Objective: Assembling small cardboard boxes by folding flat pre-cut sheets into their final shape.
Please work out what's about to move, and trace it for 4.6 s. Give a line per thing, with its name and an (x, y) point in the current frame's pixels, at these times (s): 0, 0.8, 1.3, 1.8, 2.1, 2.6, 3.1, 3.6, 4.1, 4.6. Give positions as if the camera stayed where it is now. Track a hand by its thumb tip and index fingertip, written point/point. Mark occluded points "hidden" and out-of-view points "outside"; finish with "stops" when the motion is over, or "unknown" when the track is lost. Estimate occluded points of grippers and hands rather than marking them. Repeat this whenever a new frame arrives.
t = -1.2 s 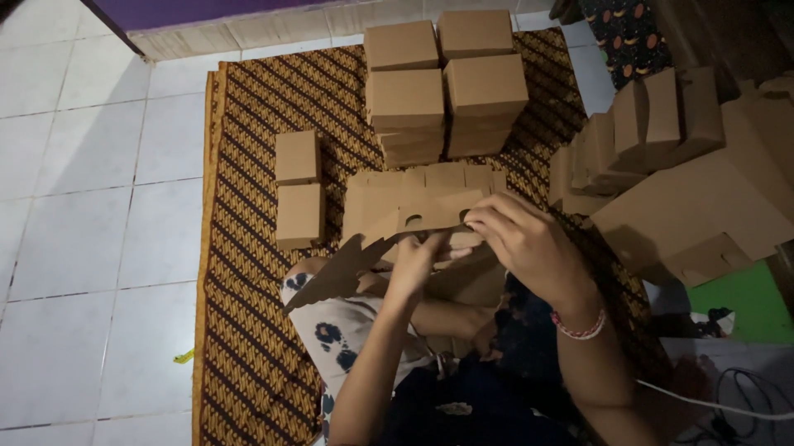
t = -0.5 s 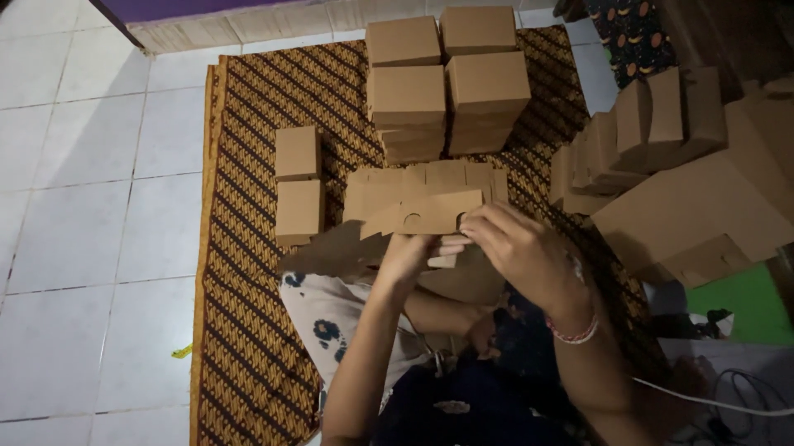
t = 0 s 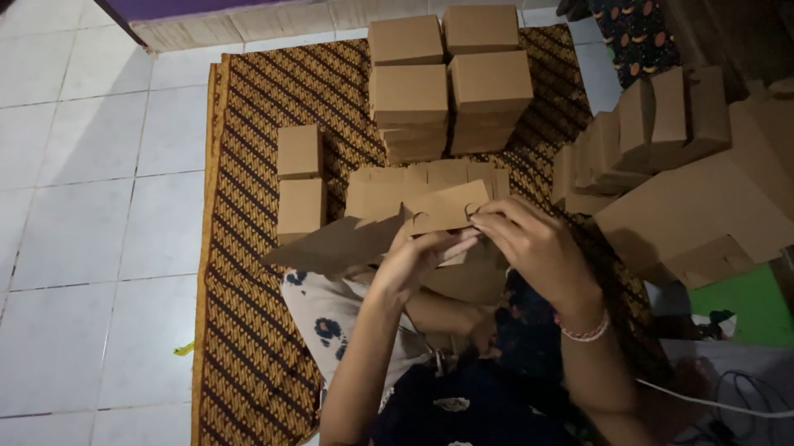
brown cardboard box sheet: (399, 230) (413, 219) (427, 226) (421, 248) (469, 241) (442, 228) (454, 206) (427, 230) stops
left hand: (449, 235)/(456, 223) (452, 219)/(467, 222) (473, 239)/(482, 232) (461, 223)/(463, 219) (393, 213)/(456, 223) (429, 232)/(431, 220) (441, 235)/(432, 224) (455, 238)/(444, 230) (453, 249)/(459, 231) (456, 239)/(449, 231)
right hand: (477, 224)/(479, 221) (491, 231)/(481, 212) (468, 241)/(464, 221) (485, 216)/(476, 216) (490, 219)/(485, 215) (496, 207)/(491, 205) (491, 197)/(487, 193) (470, 211)/(467, 210) (467, 211)/(467, 213) (462, 215)/(464, 216)

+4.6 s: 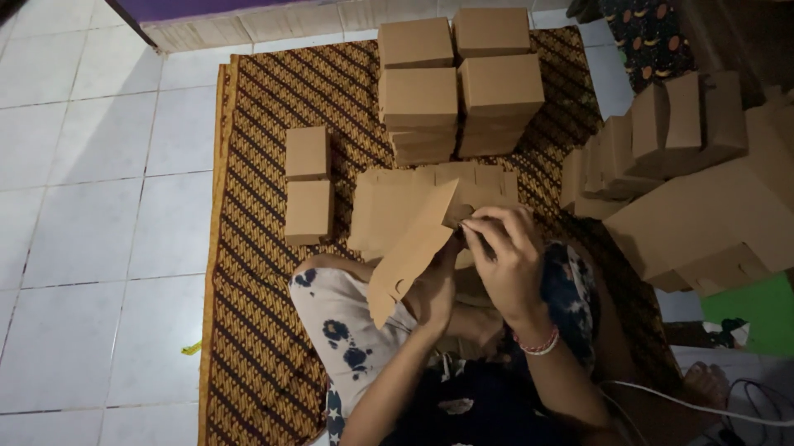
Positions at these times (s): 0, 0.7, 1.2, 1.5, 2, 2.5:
brown cardboard box sheet: (424, 235) (424, 237) (418, 238) (421, 233) (416, 238) (417, 208)
left hand: (459, 245)/(452, 236) (445, 256)/(455, 243) (441, 257)/(447, 245) (449, 255)/(455, 239) (445, 241)/(449, 225) (370, 214)/(373, 204)
right hand: (464, 222)/(466, 223) (466, 222)/(464, 223) (463, 225)/(462, 229) (470, 224)/(467, 230) (462, 228)/(459, 232) (522, 212)/(521, 188)

